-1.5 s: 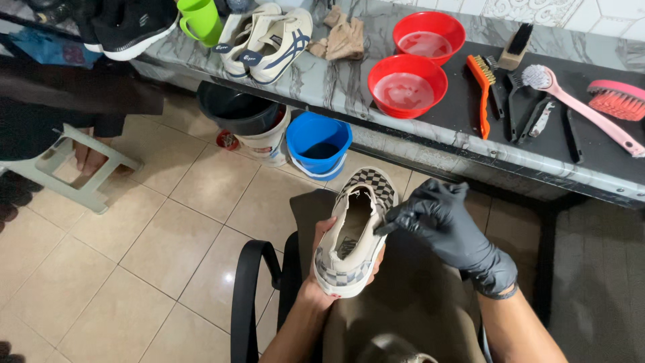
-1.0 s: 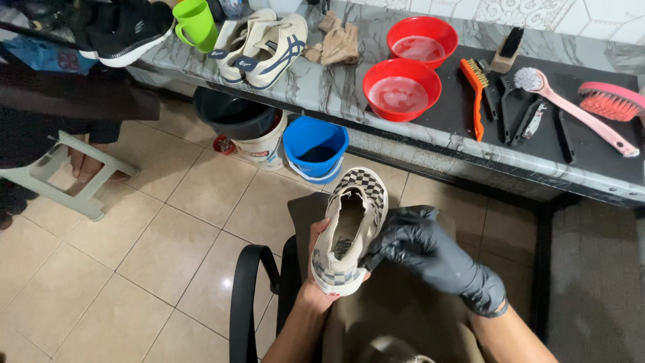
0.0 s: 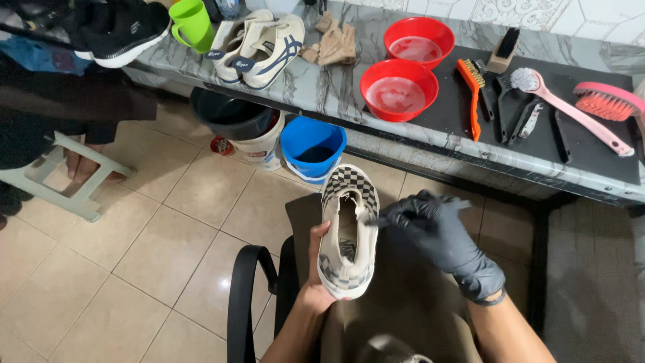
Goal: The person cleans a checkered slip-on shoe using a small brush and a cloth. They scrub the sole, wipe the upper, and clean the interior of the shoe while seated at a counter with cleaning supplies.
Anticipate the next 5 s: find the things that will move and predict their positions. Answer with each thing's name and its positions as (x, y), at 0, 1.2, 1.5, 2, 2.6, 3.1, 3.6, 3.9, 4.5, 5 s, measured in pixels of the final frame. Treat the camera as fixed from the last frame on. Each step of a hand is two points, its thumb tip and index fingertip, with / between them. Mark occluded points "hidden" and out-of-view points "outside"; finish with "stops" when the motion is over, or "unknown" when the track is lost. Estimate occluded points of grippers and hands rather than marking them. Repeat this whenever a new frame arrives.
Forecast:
checkered slip-on shoe: (348, 231) (349, 232) (347, 233) (345, 232) (346, 233) (347, 227) (348, 212) (342, 210) (333, 209) (315, 200)
small black toothbrush-style brush: (401, 216) (412, 204) (409, 208) (388, 235) (389, 233) (430, 151) (443, 47) (435, 47) (435, 194) (442, 236)
left hand: (330, 227)/(362, 226) (326, 230)/(369, 234) (326, 230)/(368, 235) (320, 228)/(355, 242) (326, 232)/(366, 229) (327, 230)/(364, 229) (322, 219)/(362, 228) (319, 214)/(355, 218) (329, 212)/(340, 200) (346, 227)/(321, 200)
right hand: (389, 232)/(383, 238) (399, 224)/(387, 225) (399, 227)/(389, 230) (388, 240)/(373, 251) (383, 239)/(372, 250) (418, 159)/(420, 157) (443, 58)/(431, 49) (444, 62)/(433, 52) (433, 194)/(437, 201) (437, 241)/(436, 237)

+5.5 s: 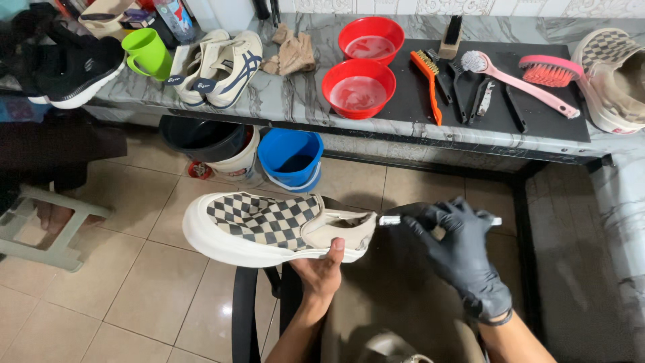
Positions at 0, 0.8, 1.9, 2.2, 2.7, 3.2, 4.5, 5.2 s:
checkered slip-on shoe: (281, 229) (278, 220) (273, 224) (269, 227) (267, 223) (274, 245) (268, 216) (300, 216)
small black toothbrush-style brush: (419, 220) (404, 223) (403, 226) (394, 232) (401, 229) (415, 212) (400, 219) (388, 223)
left hand: (339, 248)/(290, 224) (344, 241)/(287, 216) (344, 243)/(279, 222) (336, 247)/(278, 225) (319, 242)/(277, 219) (341, 260)/(306, 258) (305, 237)/(275, 220) (285, 218)/(303, 205)
right hand: (408, 229)/(413, 232) (397, 234)/(401, 236) (395, 239)/(402, 244) (388, 241)/(395, 246) (394, 233)/(398, 234) (398, 223)/(399, 214) (393, 227)/(391, 225) (382, 228)/(381, 227)

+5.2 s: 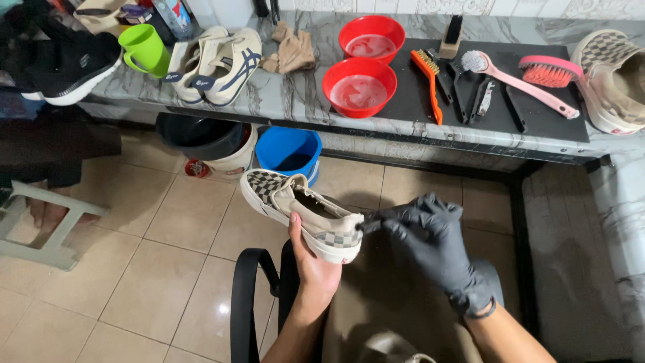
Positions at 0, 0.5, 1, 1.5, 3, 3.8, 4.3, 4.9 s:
checkered slip-on shoe: (301, 213) (296, 209) (290, 209) (295, 211) (276, 214) (283, 213) (327, 182) (391, 176)
small black toothbrush-style brush: (391, 221) (386, 225) (389, 209) (393, 210) (397, 203) (394, 212) (442, 222) (469, 226)
left hand: (286, 215)/(303, 202) (286, 213)/(302, 200) (284, 214)/(296, 203) (282, 212)/(299, 200) (317, 238)/(289, 213) (304, 242)/(288, 212) (320, 202)/(337, 180) (375, 182)/(409, 181)
right hand: (384, 226)/(384, 225) (387, 229)/(385, 226) (382, 220)/(386, 222) (399, 194)/(401, 220) (400, 189)/(422, 219) (399, 199)/(410, 231) (455, 196)/(467, 236) (486, 197)/(505, 249)

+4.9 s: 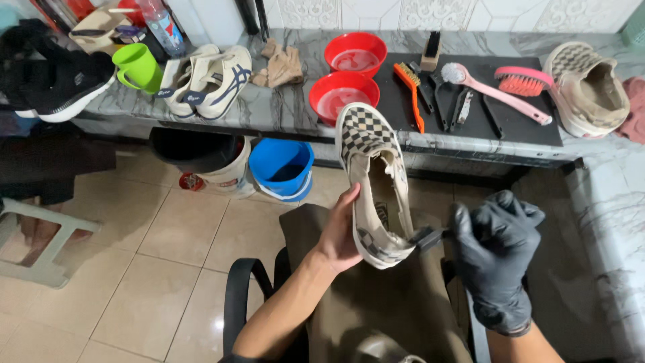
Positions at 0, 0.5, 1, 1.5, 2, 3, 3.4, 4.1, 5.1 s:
checkered slip-on shoe: (374, 188) (379, 197) (383, 195) (358, 200) (336, 192) (348, 218) (371, 230) (375, 235) (367, 236)
small black toothbrush-style brush: (446, 232) (429, 205) (414, 239) (415, 97) (383, 60) (420, 151) (408, 168) (407, 163) (421, 166)
left hand: (358, 194)/(392, 192) (351, 200)/(402, 214) (358, 208)/(401, 211) (333, 214)/(382, 228) (303, 203)/(361, 234) (318, 226)/(355, 211) (346, 242)/(368, 241) (347, 244)/(368, 236) (340, 247)/(360, 244)
right hand: (461, 205)/(481, 253) (428, 193)/(451, 223) (406, 227)/(429, 238) (424, 105)/(427, 99) (386, 66)/(376, 61) (425, 150)/(422, 152) (416, 176)/(411, 174) (412, 172)/(417, 169) (416, 179)/(420, 171)

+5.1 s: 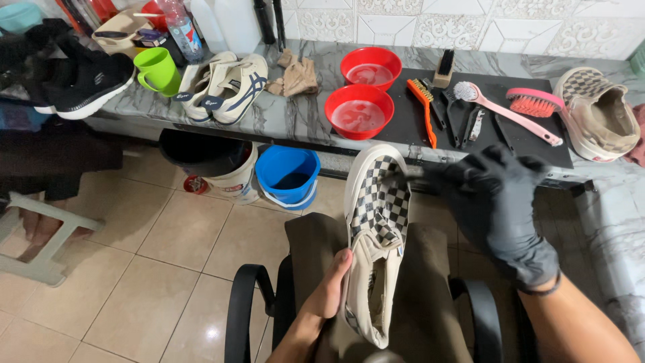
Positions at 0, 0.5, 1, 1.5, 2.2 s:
small black toothbrush-style brush: (433, 177) (419, 187) (415, 194) (409, 200) (397, 213)
left hand: (348, 254)/(367, 252) (340, 255)/(347, 248) (340, 252)/(359, 246) (348, 255)/(372, 255) (352, 248)/(373, 262)
right hand: (428, 190)/(432, 182) (431, 192)/(425, 186) (421, 199)/(417, 194) (411, 208)/(404, 201) (399, 216)/(398, 213)

